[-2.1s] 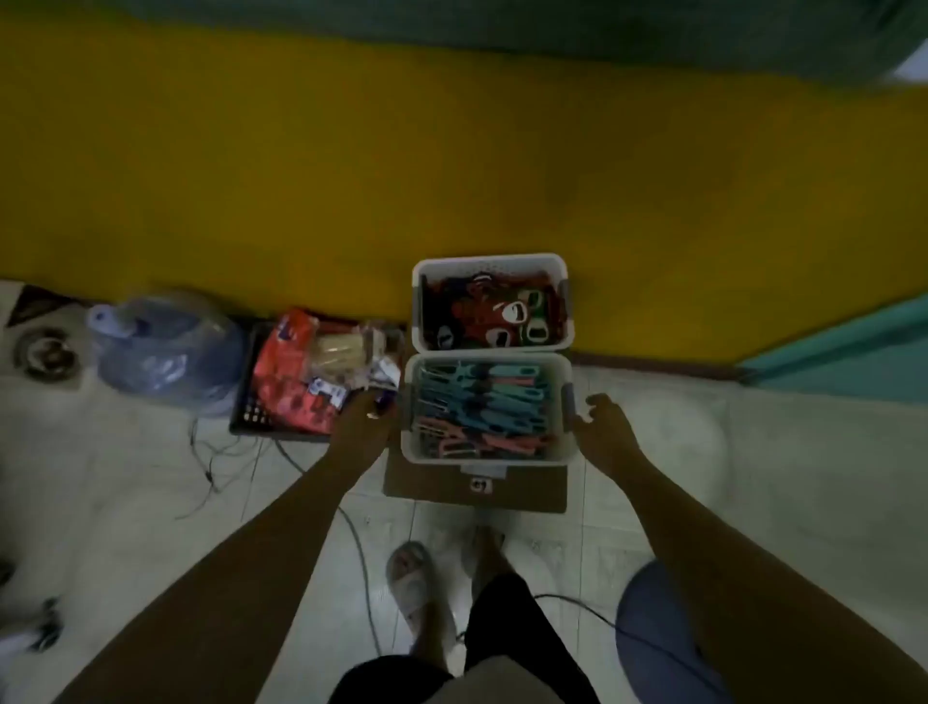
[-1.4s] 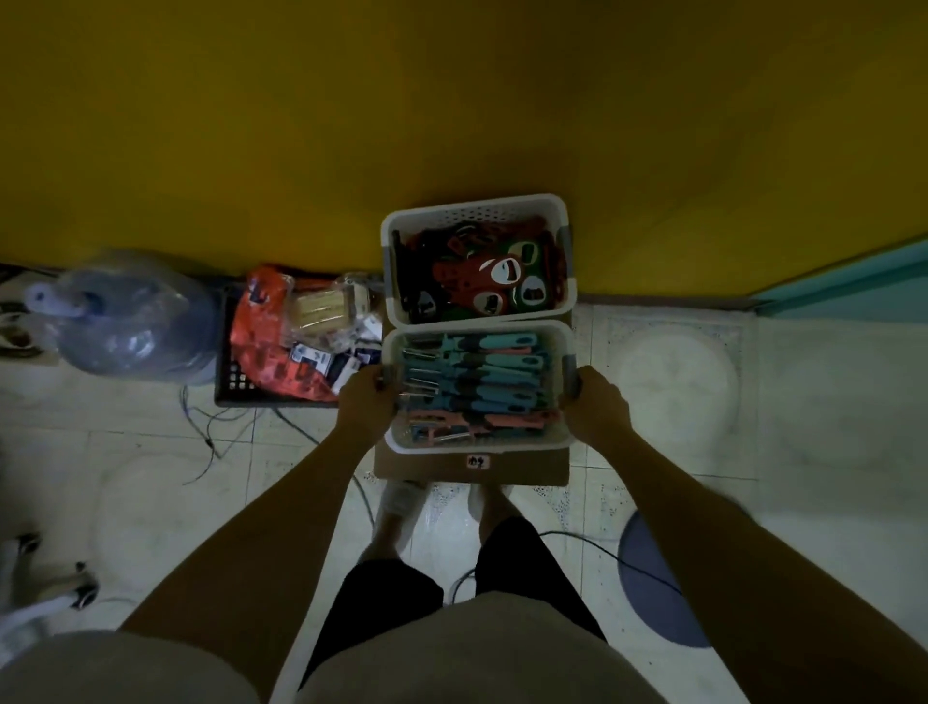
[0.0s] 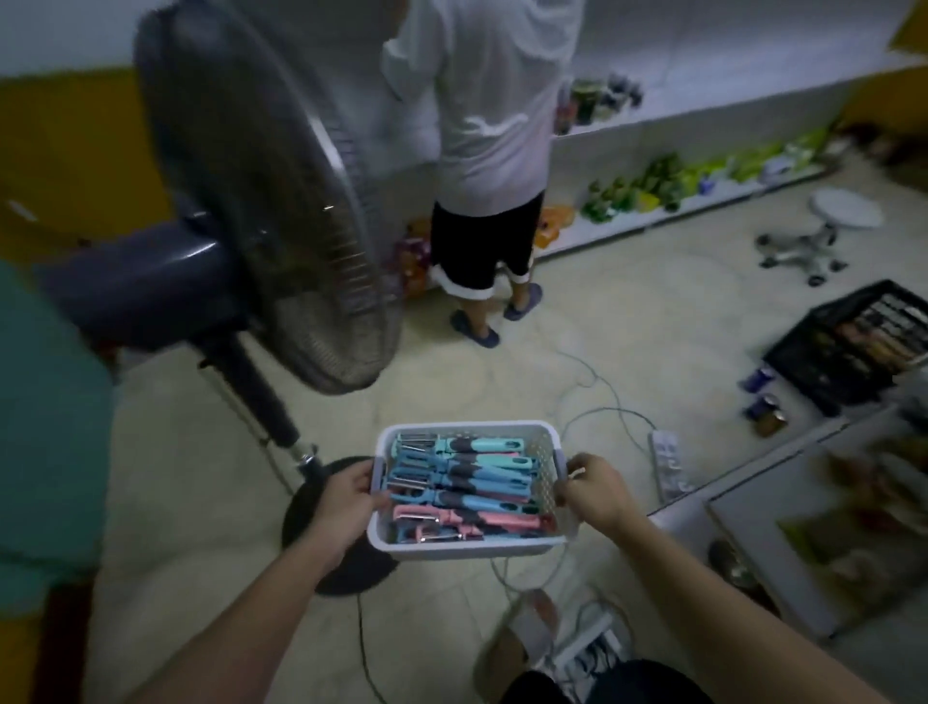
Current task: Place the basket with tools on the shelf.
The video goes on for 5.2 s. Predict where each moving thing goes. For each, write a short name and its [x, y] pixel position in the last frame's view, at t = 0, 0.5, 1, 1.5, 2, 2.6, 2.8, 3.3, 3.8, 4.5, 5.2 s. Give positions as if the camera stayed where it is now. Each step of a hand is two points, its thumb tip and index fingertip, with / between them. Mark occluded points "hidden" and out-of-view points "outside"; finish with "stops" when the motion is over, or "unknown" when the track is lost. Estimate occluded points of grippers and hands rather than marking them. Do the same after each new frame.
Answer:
white basket of blue and pink peelers: [468, 488] [693, 291] [748, 189] [820, 93] [889, 55] [850, 40] [845, 28] [851, 14] [860, 8] [850, 14] [853, 1]
left hand: [386, 509]/[394, 475] [608, 293]/[610, 271] [687, 188]/[684, 172] [760, 111]/[761, 96] [824, 81]/[826, 68] [799, 70]/[803, 58] [792, 61]/[799, 48] [803, 41]/[807, 36] [834, 49]/[821, 51] [825, 51]/[811, 53] [777, 52]/[767, 67]
right hand: [557, 491]/[558, 479] [750, 332]/[757, 328] [799, 225]/[807, 223] [858, 130]/[869, 128] [911, 95]/[918, 87] [860, 85]/[858, 82] [855, 72]/[852, 76] [852, 60]/[852, 59] [849, 53]/[851, 49] [836, 59]/[836, 65] [778, 64]/[782, 67]

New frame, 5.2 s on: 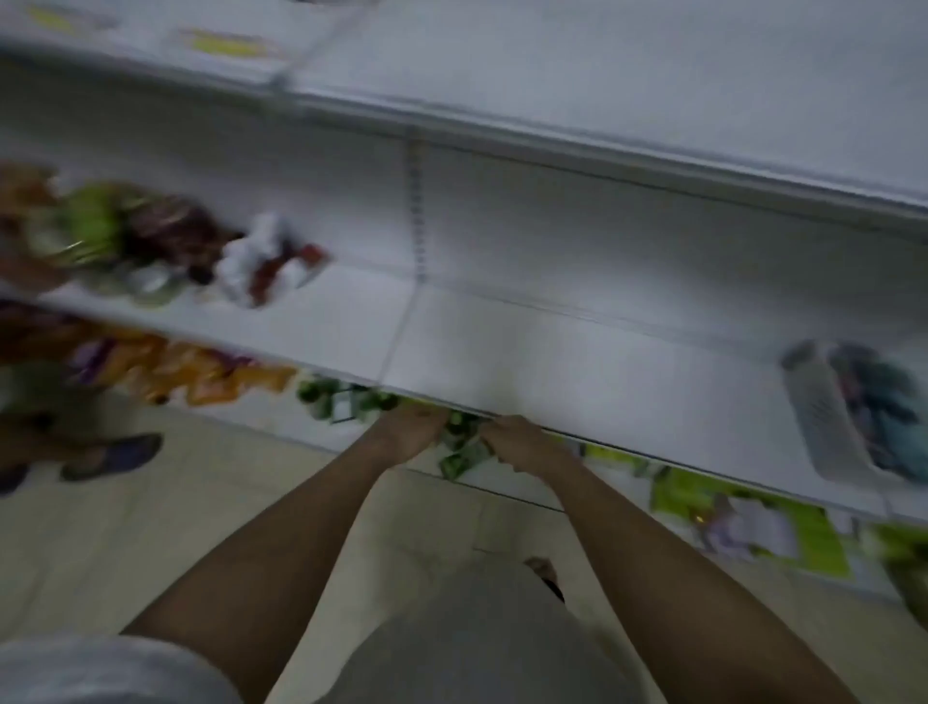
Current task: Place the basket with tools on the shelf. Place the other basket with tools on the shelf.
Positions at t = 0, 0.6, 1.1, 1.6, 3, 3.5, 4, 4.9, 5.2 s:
left hand: [448, 409]/[441, 420] outside outside unknown
right hand: [478, 432]/[482, 448] outside outside unknown

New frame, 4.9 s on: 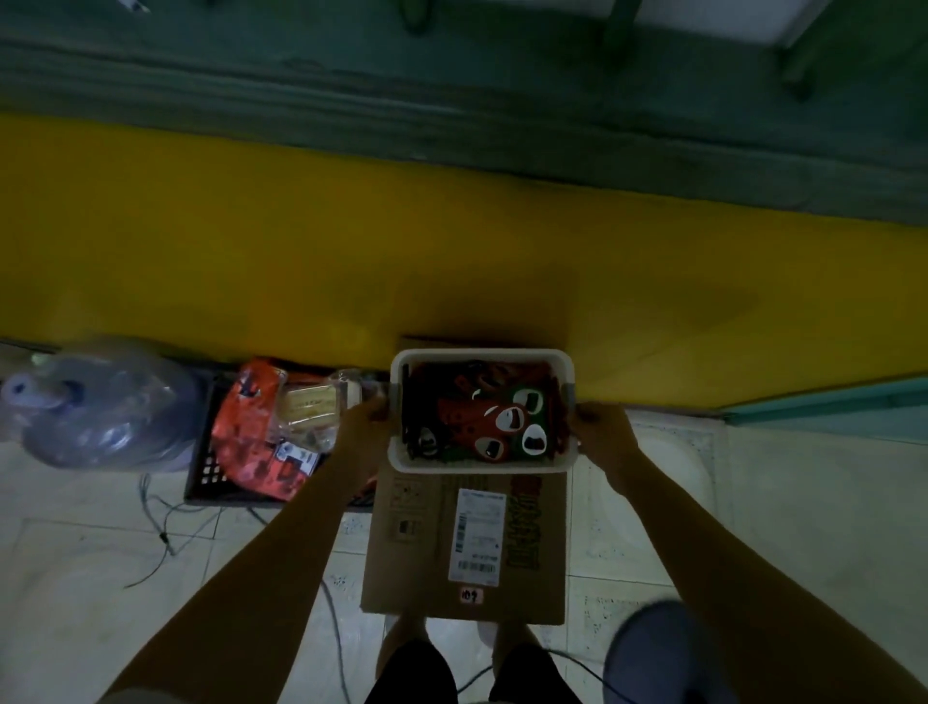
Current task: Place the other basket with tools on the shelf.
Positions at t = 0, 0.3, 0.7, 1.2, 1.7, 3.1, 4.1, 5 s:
white basket for bottle openers: [481, 411] [498, 451] [616, 540] outside outside hidden hidden hidden
pile of red and green bottle openers: [481, 415] [497, 459] [615, 551] outside outside hidden hidden hidden
left hand: [391, 429]/[398, 424] [403, 442]/[405, 447] [547, 471]/[545, 480] outside outside unknown
right hand: [569, 422]/[564, 434] [595, 493]/[583, 491] [696, 668]/[698, 650] outside outside unknown

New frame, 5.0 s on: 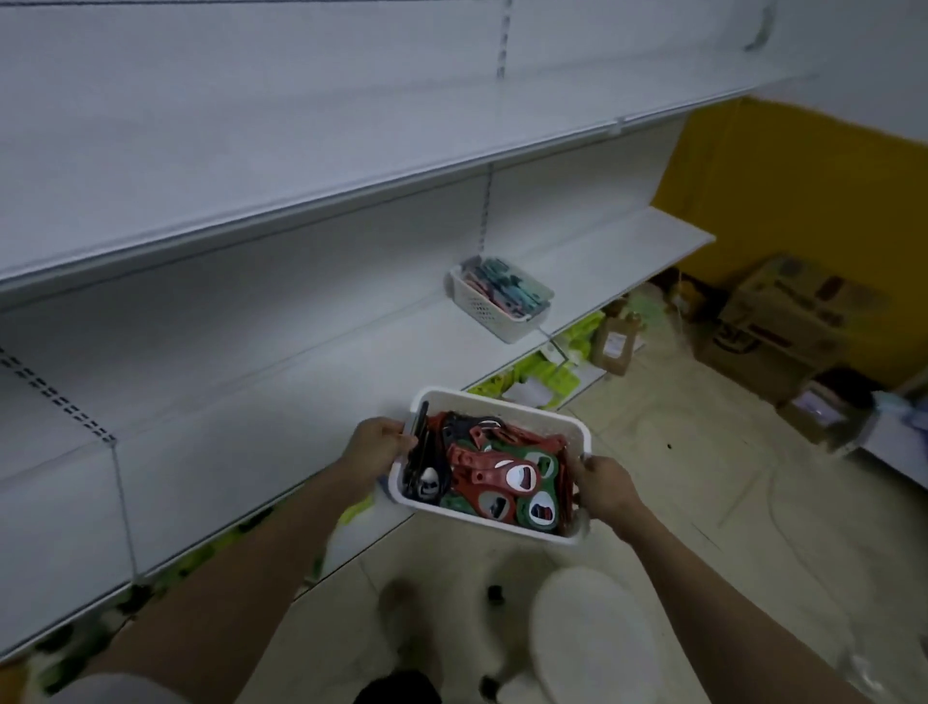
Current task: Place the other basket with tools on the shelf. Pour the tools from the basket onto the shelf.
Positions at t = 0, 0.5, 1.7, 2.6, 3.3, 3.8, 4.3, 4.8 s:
white basket for bottle openers: [492, 464] [433, 395] [458, 327] [452, 321] stops
pile of red and green bottle openers: [489, 470] [430, 391] [462, 321] stops
left hand: [412, 442]/[411, 451] [364, 365]/[368, 347] [477, 339]/[453, 332] [486, 372]/[455, 366] [435, 369]/[421, 363] [440, 376]/[426, 362] [450, 383]/[435, 369] [454, 367]/[433, 371]
right hand: [567, 444]/[569, 494] [482, 382]/[493, 395] [493, 345]/[488, 355] [503, 359]/[507, 351] [505, 351]/[500, 353] [502, 356]/[495, 345] [502, 359]/[500, 356] [500, 354]/[495, 345]

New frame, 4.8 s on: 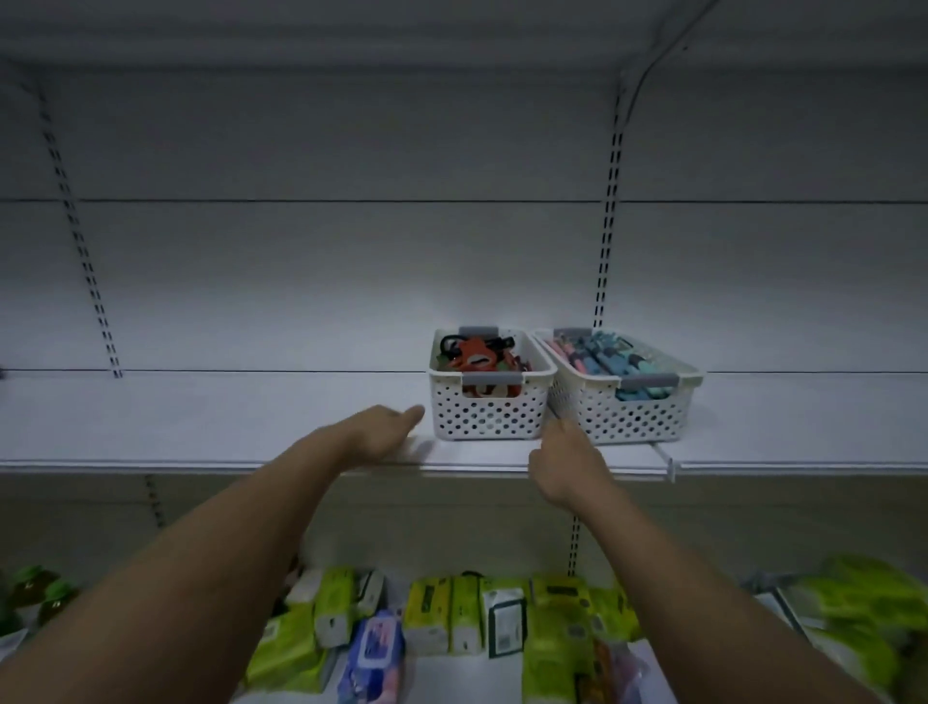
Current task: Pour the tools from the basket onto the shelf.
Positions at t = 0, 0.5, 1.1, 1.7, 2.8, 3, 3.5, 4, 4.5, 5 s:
white basket for bottle openers: [489, 383] [492, 381] [464, 370] [450, 365] [404, 365] [402, 366] [407, 364] [404, 363] [429, 361] [422, 363]
pile of red and green bottle openers: [483, 359] [469, 357] [440, 344] [420, 342] [346, 384] [335, 385] [348, 375] [330, 379] [351, 390] [343, 390]
left hand: [421, 406]/[406, 420] [431, 353]/[435, 381] [402, 367]/[415, 390] [385, 348]/[389, 344] [326, 361]/[333, 355] [308, 347]/[350, 364] [339, 372]/[330, 349] [350, 393]/[358, 370] [343, 358]/[347, 352] [333, 359]/[341, 375]
right hand: [536, 441]/[541, 431] [498, 366]/[539, 361] [430, 338]/[499, 335] [415, 341]/[479, 327] [328, 383]/[393, 316] [327, 382]/[390, 319] [332, 383]/[391, 321] [332, 393]/[393, 322] [366, 387]/[416, 322] [358, 387]/[416, 320]

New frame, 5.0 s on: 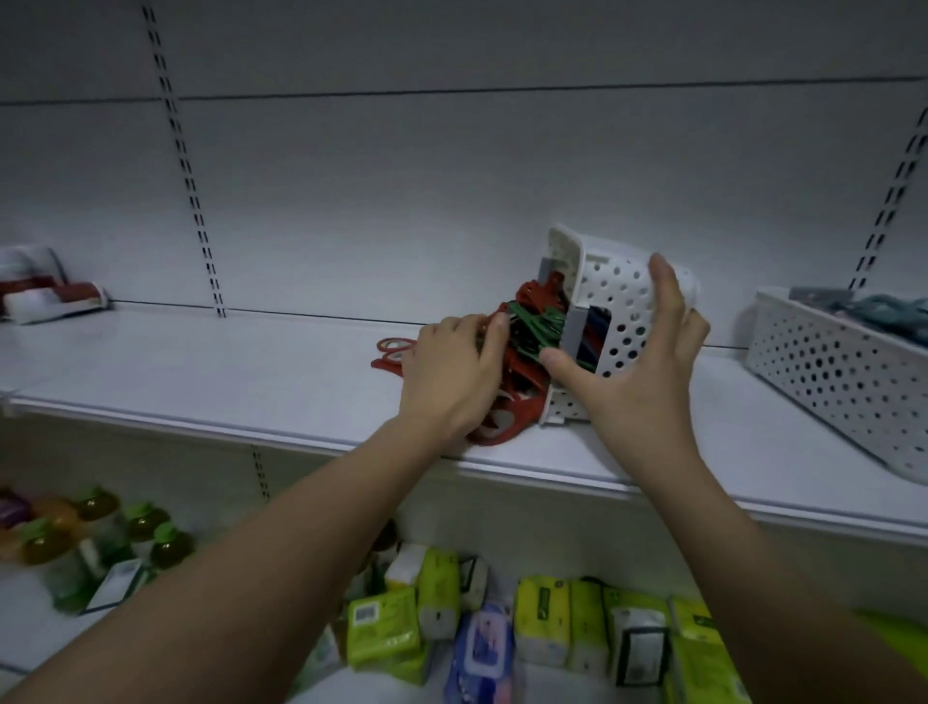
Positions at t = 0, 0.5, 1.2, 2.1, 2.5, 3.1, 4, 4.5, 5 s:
white basket of blue and pink peelers: [848, 375] [848, 375] [848, 375] [848, 375] [848, 375] [848, 375] outside outside outside
white basket for bottle openers: [612, 325] [603, 319] [648, 298] [762, 305] [771, 271] [784, 219] [809, 303] [794, 326] outside
pile of red and green bottle openers: [508, 356] [467, 360] [502, 356] [530, 369] [537, 366] [552, 366] stops
left hand: [501, 311]/[495, 333] [551, 367]/[541, 315] [578, 380]/[554, 329] [684, 435]/[650, 362] [674, 406]/[644, 354] [676, 249]/[635, 270] [745, 280]/[713, 293] [744, 299]/[707, 327] outside/[883, 364]
right hand: [544, 354]/[651, 255] [542, 348]/[628, 225] [616, 349]/[677, 214] [717, 361]/[800, 227] [736, 362]/[804, 213] [796, 227]/outside outside outside outside

